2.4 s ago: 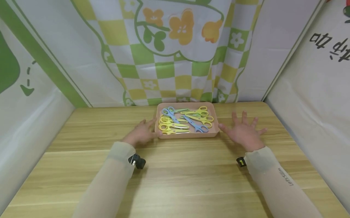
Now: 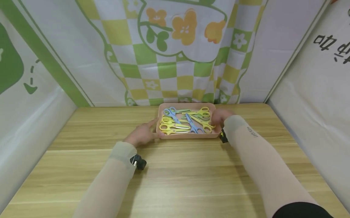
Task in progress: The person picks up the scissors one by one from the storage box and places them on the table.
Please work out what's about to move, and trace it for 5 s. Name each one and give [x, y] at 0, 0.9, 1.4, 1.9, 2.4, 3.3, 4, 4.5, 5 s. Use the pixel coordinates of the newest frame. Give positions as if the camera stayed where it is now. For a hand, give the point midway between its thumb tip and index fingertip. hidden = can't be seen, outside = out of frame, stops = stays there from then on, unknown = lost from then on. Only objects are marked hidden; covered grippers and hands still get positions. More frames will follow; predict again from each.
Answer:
yellow scissors: [201, 122] [206, 120] [207, 120] [208, 119] [213, 115] [238, 113] hidden hidden [241, 135]
right hand: [209, 123] [209, 120] [208, 120] [211, 121] [215, 120] [238, 121] unknown

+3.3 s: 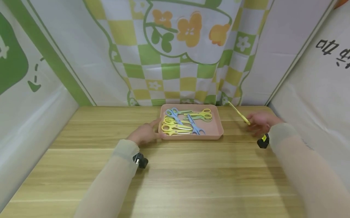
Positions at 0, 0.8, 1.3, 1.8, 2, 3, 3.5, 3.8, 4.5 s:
yellow scissors: [241, 115] hidden hidden [243, 137] [243, 136] [273, 136] stops

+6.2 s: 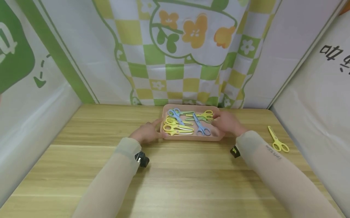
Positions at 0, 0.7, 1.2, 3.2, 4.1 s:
blue scissors: [200, 125] [200, 125] [200, 126] [207, 124] [217, 122]
right hand: [205, 122] [205, 128] [206, 131] [211, 131] [216, 127]

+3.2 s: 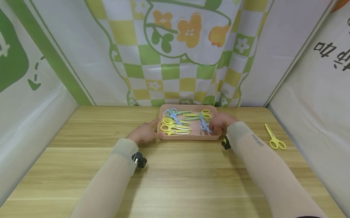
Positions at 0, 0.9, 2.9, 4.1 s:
blue scissors: [204, 123] [214, 121] hidden [255, 137]

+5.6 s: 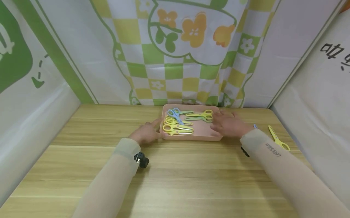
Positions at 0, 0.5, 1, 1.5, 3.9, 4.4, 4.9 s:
yellow scissors: [202, 114] [201, 116] [203, 120] [205, 125] [240, 119] [240, 133] [239, 136]
right hand: [206, 119] [200, 124] [203, 126] [208, 124] [242, 123] [245, 133] [237, 135]

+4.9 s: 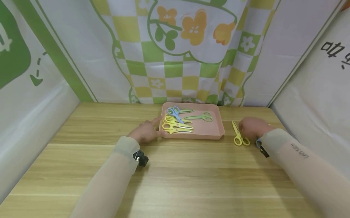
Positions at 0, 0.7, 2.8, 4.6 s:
green scissors: [201, 117] [201, 117] [201, 119] [202, 125]
right hand: [237, 133] [235, 136] [202, 127] [212, 129]

